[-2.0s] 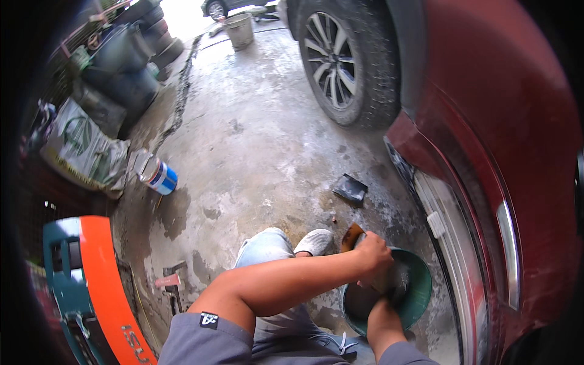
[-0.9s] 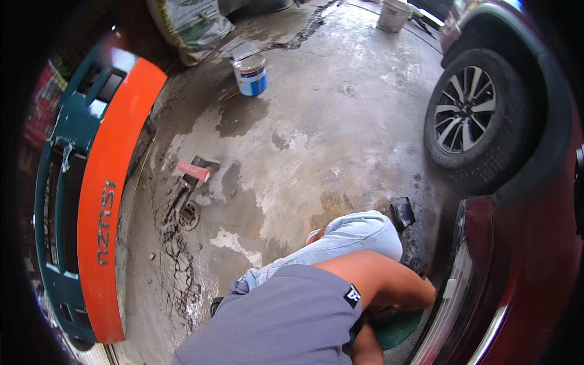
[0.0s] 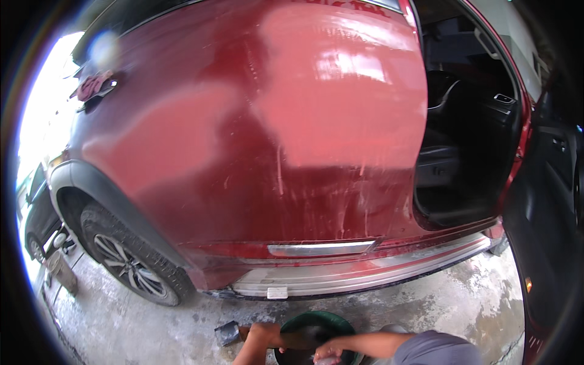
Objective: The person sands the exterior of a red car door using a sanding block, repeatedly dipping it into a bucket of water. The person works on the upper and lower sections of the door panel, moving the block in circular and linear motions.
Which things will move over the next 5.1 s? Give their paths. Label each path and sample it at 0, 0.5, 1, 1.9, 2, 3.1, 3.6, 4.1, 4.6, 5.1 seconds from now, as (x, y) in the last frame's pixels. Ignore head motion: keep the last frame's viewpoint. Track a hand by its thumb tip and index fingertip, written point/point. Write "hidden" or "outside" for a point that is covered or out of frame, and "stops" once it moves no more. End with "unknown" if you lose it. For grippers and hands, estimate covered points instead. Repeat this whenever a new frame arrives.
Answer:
sanding block with yellow-backed sandpaper: (292, 339) (298, 350) (301, 346) (289, 342) (290, 342) (321, 326) (327, 325) (330, 335) (340, 328) (354, 316)
left hand: (283, 352)/(275, 339) (292, 363)/(288, 351) (306, 364)/(301, 353) (285, 353)/(283, 343) (286, 353)/(283, 341) (381, 84)/(358, 39) (364, 167)/(348, 122) (295, 38)/(272, 9) (308, 118)/(279, 76) (300, 331)/(295, 314)
right hand: (317, 363)/(323, 363) (339, 18)/(342, 17) (279, 95)/(283, 49) (298, 359)/(275, 329) (299, 359)/(276, 331) (318, 326)/(315, 322) (317, 334)/(317, 332) (316, 350)/(317, 347) (309, 359)/(309, 355) (367, 325)/(352, 318)

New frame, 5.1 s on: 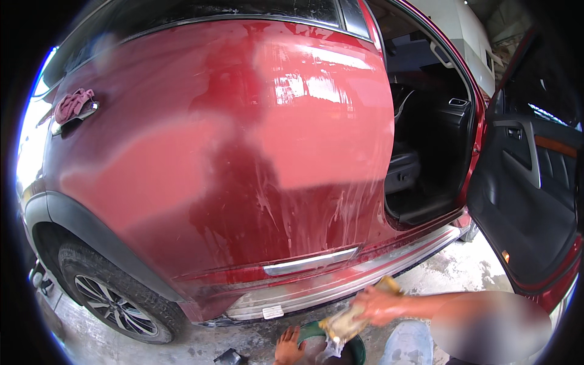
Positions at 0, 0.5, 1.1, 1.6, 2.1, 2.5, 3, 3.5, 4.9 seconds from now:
sanding block with yellow-backed sandpaper: (356, 316) (333, 100) (294, 43) (292, 40) (301, 43) (339, 66) (347, 65) (353, 64) (321, 68)
left hand: (304, 342)/(296, 327) (300, 341)/(288, 329) (296, 342)/(283, 337) (298, 339)/(283, 334) (300, 339)/(283, 337) (298, 341)/(280, 339) (299, 341)/(280, 339) (295, 344)/(281, 341) (329, 150)/(330, 110)
right hand: (370, 321)/(355, 319) (355, 121)/(340, 102) (310, 61)/(296, 48) (305, 50)/(294, 35) (318, 55)/(307, 40) (366, 81)/(355, 69) (370, 84)/(361, 68) (375, 86)/(365, 70) (342, 80)/(332, 71)

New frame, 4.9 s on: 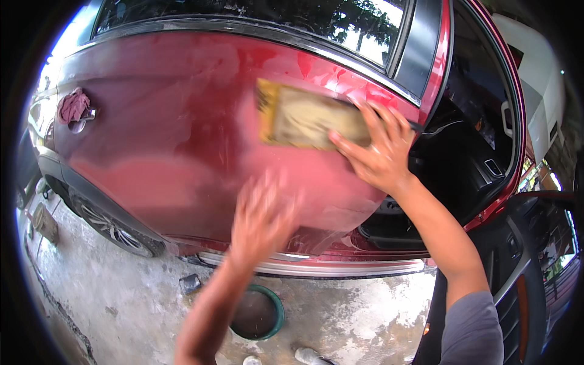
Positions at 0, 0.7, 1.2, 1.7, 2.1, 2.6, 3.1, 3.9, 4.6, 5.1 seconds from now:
sanding block with yellow-backed sandpaper: (327, 120) (288, 86) (305, 88) (303, 85) (355, 127) (356, 129) (352, 140) (336, 122) (333, 153) (356, 134)
left hand: (291, 215)/(304, 190) (278, 275)/(273, 255) (265, 340)/(260, 329) (265, 348)/(258, 334) (270, 352)/(257, 333) (270, 353)/(256, 334) (270, 353)/(255, 334) stops
right hand: (345, 144)/(335, 135) (311, 117)/(293, 106) (328, 117)/(312, 101) (327, 116)/(313, 103) (371, 160)/(363, 146) (374, 163)/(367, 148) (368, 174)/(361, 160) (350, 153)/(339, 142) (341, 168)/(330, 160) (369, 155)/(358, 145)

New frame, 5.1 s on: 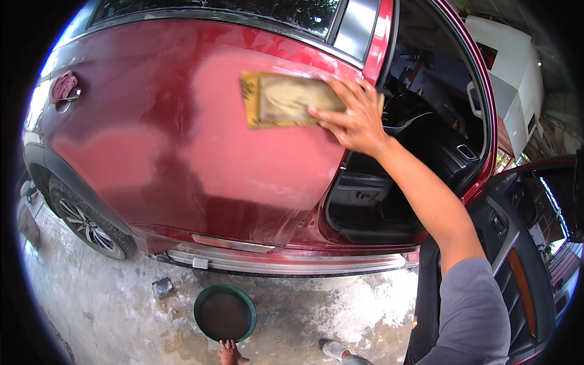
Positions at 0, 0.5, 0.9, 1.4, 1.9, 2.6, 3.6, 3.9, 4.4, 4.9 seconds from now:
sanding block with yellow-backed sandpaper: (306, 101) (311, 90) (330, 94) (325, 90) (322, 92) (282, 45) (259, 57) (284, 78) (272, 90) (264, 93)
right hand: (322, 122)/(307, 109) (328, 111)/(313, 99) (341, 115)/(329, 102) (342, 112)/(329, 99) (338, 112)/(326, 99) (307, 74)/(293, 61) (292, 80)/(277, 66) (307, 101)/(293, 89) (296, 110)/(280, 97) (291, 114)/(274, 104)

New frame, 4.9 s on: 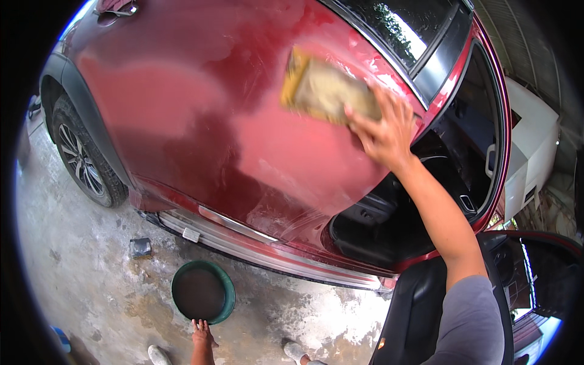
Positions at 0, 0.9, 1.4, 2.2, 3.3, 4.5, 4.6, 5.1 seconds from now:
sanding block with yellow-backed sandpaper: (339, 94) (331, 155) (217, 307) (191, 317) (161, 270) (351, 86) (350, 86) (364, 106)
left hand: (216, 348)/(204, 321) (219, 345)/(201, 319) (197, 289)/(215, 282) (198, 300)/(193, 287) (146, 256)/(161, 272) (337, 101)/(369, 112) (336, 100)/(367, 111) (350, 119)/(374, 133)
right hand: (356, 124)/(347, 109) (327, 176)/(318, 158) (215, 289)/(214, 283) (199, 306)/(204, 305) (191, 292)/(186, 291) (247, 283)/(244, 281) (224, 274)/(222, 272) (191, 274)/(190, 272)

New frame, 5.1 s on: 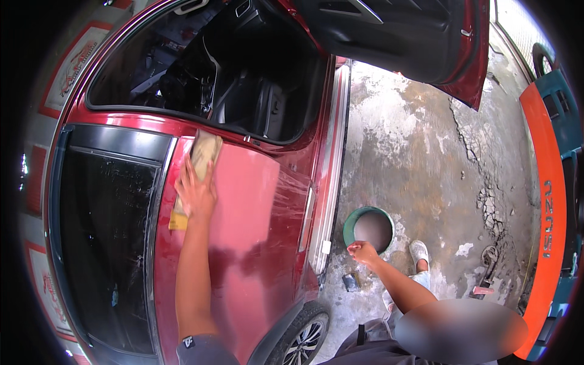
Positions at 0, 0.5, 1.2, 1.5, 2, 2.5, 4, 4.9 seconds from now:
sanding block with yellow-backed sandpaper: (196, 179) (202, 169) (217, 182) (233, 209) (231, 219) (225, 201) (228, 154) (229, 163)
left hand: (209, 184)/(211, 163) (214, 176)/(216, 153) (227, 184)/(228, 164) (244, 216)/(241, 195) (169, 215)/(169, 210) (173, 203)/(172, 195) (175, 201)/(177, 183) (174, 196)/(180, 180)
right hand: (347, 250)/(346, 250) (351, 246)/(350, 248) (334, 243)/(334, 243) (241, 219)/(255, 204) (219, 214)/(239, 197) (216, 190)/(229, 172) (214, 153)/(231, 140) (216, 159)/(233, 146)

